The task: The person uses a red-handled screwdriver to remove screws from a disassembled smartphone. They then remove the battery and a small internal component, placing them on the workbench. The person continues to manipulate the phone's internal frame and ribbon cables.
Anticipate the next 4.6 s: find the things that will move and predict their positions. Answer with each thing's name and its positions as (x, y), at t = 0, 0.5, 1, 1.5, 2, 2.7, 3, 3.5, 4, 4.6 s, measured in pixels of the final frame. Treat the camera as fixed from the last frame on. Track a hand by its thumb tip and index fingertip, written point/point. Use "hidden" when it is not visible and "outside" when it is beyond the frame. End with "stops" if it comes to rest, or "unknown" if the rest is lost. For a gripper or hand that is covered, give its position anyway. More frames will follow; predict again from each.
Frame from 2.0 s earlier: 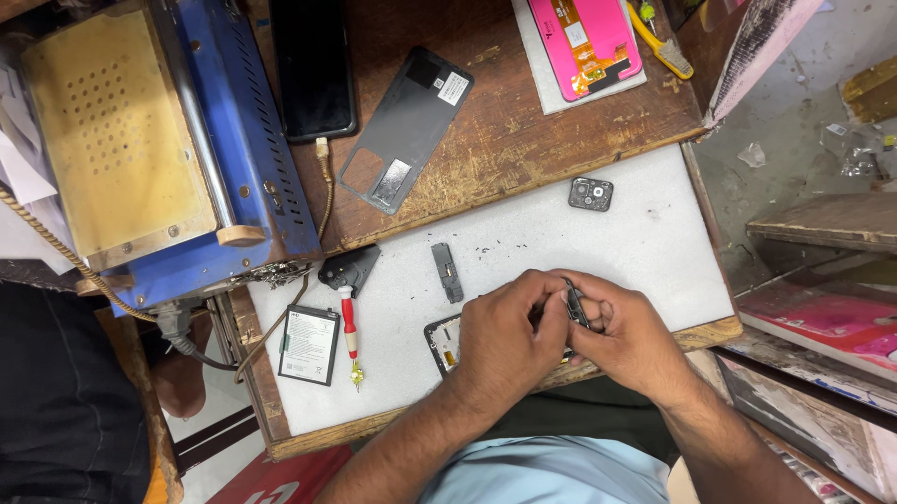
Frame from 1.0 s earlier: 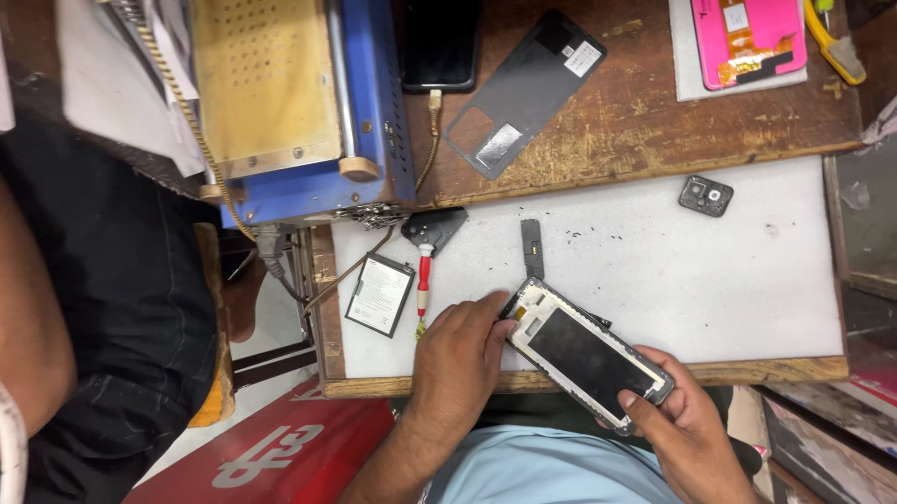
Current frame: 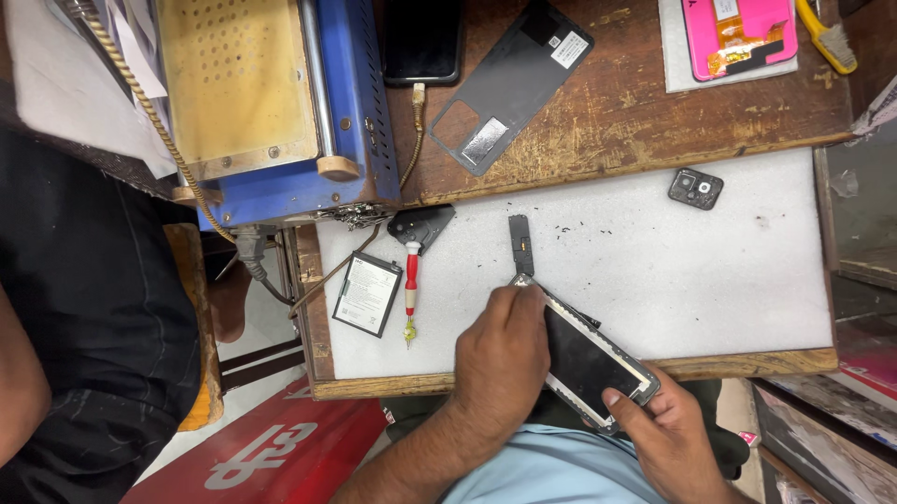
disassembled smartphone frame: (577, 353) (578, 354) (579, 355) (567, 341) (565, 340) (600, 360) (604, 343) (593, 326) (586, 316) (578, 304)
left hand: (532, 305)/(527, 285) (529, 292)/(522, 278) (559, 315)/(551, 304) (651, 390)/(643, 381) (664, 394)/(652, 381) (578, 335)/(563, 328) (566, 328)/(550, 328) (510, 356)/(505, 353) (571, 319)/(563, 299) (587, 263)/(581, 246)
right hand: (612, 395)/(601, 373) (613, 394)/(599, 378) (608, 396)/(597, 378) (610, 398)/(608, 351) (611, 391)/(608, 345) (639, 356)/(633, 348) (646, 291)/(645, 317) (621, 382)/(627, 326) (611, 317)/(597, 285) (592, 326)/(589, 298)

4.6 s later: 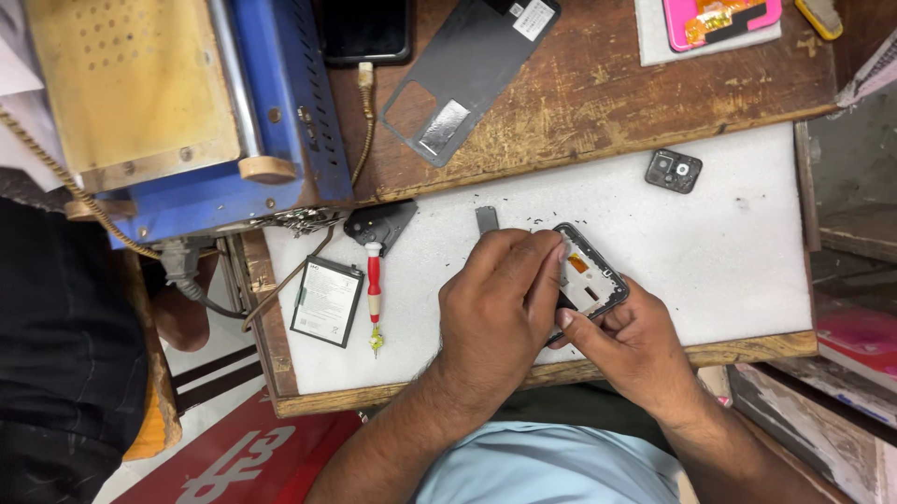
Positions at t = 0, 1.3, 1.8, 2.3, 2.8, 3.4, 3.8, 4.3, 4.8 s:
disassembled smartphone frame: (551, 294) (547, 306) (518, 309) (520, 309) (519, 307) (522, 313) (519, 310) (545, 292) (535, 387)
left hand: (558, 253)/(551, 235) (483, 327)/(483, 307) (589, 333)/(583, 314) (598, 333)/(593, 319) (558, 310)/(547, 310) (426, 272)/(426, 282) (446, 271)/(447, 271) (505, 342)/(504, 333) (516, 429)/(511, 408)
right hand: (567, 314)/(563, 283) (599, 307)/(577, 276) (589, 343)/(567, 313) (587, 348)/(569, 312) (584, 346)/(568, 314) (587, 339)/(574, 311) (590, 341)/(577, 307) (616, 340)/(618, 292) (598, 365)/(576, 300)

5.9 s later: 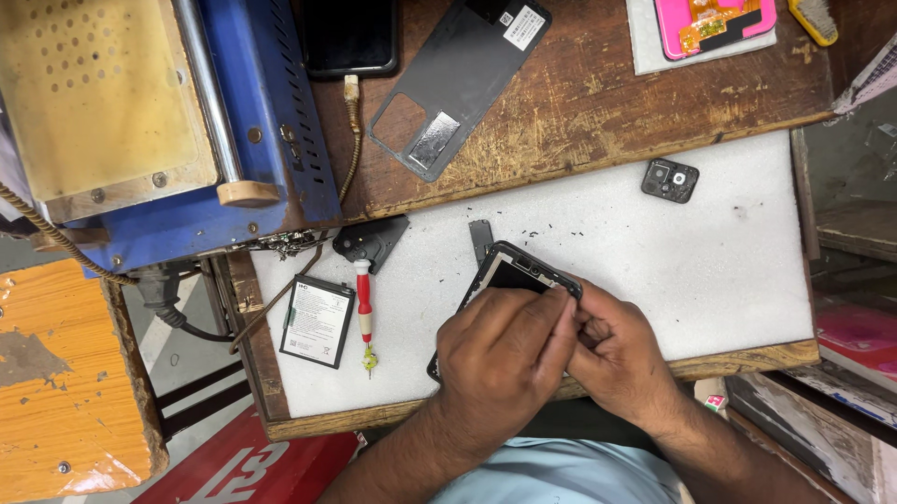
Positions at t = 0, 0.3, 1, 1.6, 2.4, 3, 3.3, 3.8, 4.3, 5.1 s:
disassembled smartphone frame: (505, 329) (507, 329) (558, 413) (558, 408) (560, 393) stops
left hand: (568, 312)/(559, 290) (575, 314)/(569, 295) (474, 339)/(460, 336) (475, 354)/(479, 320) (520, 328)/(514, 307) (524, 326)/(518, 310) (521, 330)/(523, 307) (526, 329)/(523, 306) stops
right hand: (552, 329)/(547, 311) (556, 331)/(547, 307) (580, 345)/(551, 345) (562, 355)/(531, 336) (541, 334)/(521, 330) (545, 336)/(525, 332) (545, 336)/(533, 346) (547, 336)/(525, 337) (548, 331)/(536, 344) (545, 332)/(529, 340)

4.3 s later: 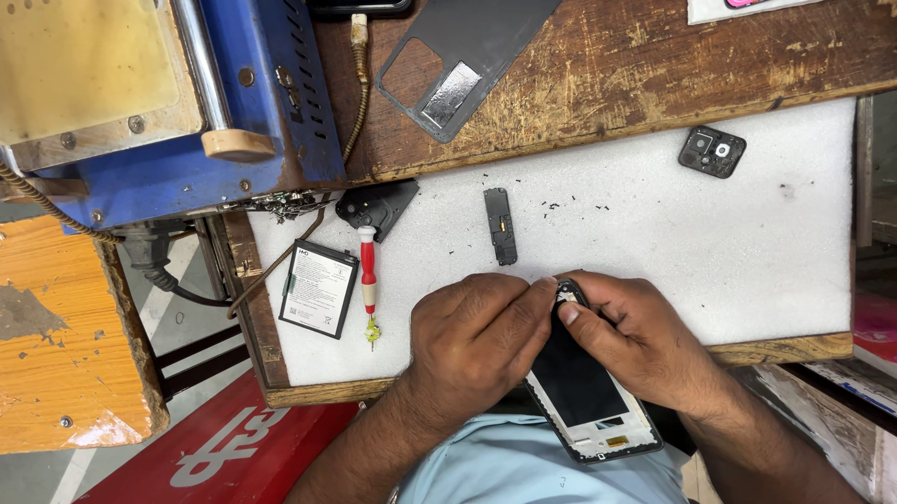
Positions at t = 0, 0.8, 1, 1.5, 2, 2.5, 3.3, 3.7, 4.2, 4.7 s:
left hand: (552, 306)/(547, 282) (548, 305)/(545, 281) (550, 306)/(547, 282) (546, 308)/(546, 289) (551, 296)/(553, 286) (552, 301)/(551, 279) (545, 306)/(548, 289) (538, 308)/(545, 293) (532, 303)/(537, 281) (541, 315)/(541, 294)

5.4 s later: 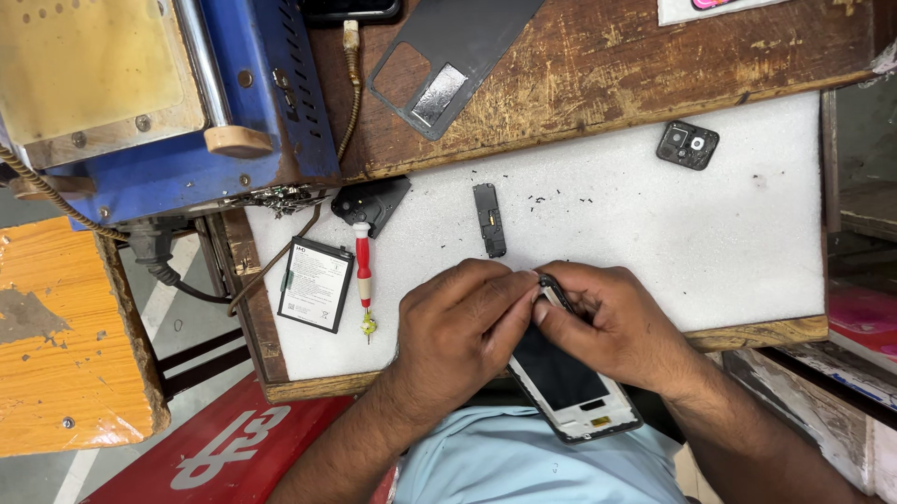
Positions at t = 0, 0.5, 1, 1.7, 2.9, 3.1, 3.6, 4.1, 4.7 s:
disassembled smartphone frame: (563, 360) (537, 345) (535, 342) (542, 344) (545, 346) (545, 348) (549, 350) (557, 358) (555, 344)
small thin metal blade tool: hidden (495, 289) hidden hidden hidden hidden hidden (434, 303) (435, 292)
left hand: (533, 295)/(530, 271) (501, 287)/(487, 260) (551, 297)/(542, 275) (558, 275)/(547, 268) (553, 280)/(545, 277) (550, 275)/(542, 274) (549, 272)/(536, 273) (451, 303)/(442, 294) (462, 294)/(463, 277)
right hand: (539, 312)/(530, 303) (546, 304)/(530, 276) (547, 305)/(536, 288) (548, 306)/(545, 290) (547, 308)/(546, 297) (547, 309)/(548, 299) (550, 307)/(548, 291) (533, 307)/(503, 276) (509, 317)/(516, 285)

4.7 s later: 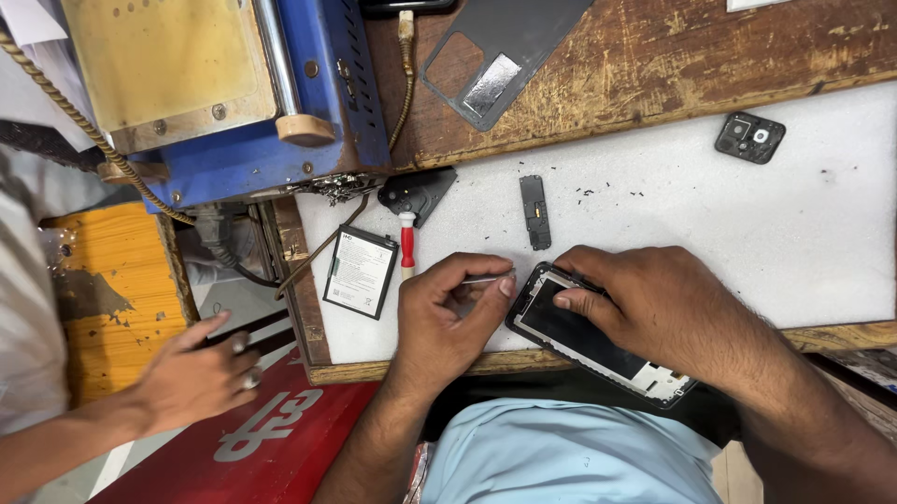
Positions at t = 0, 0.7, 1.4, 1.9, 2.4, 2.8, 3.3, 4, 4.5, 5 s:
left hand: (507, 282)/(509, 266) (521, 278)/(527, 257) (527, 277)/(533, 259) (528, 275)/(536, 257) (527, 277)/(530, 257) (535, 279)/(544, 262) (539, 276)/(544, 265) (531, 274)/(540, 255) (536, 272)/(542, 254) (510, 267)/(522, 249)
right hand: (554, 307)/(560, 276) (552, 309)/(556, 271) (553, 307)/(557, 271) (552, 308)/(556, 273) (551, 303)/(556, 272) (561, 302)/(564, 274) (562, 306)/(562, 273) (562, 298)/(560, 270) stops

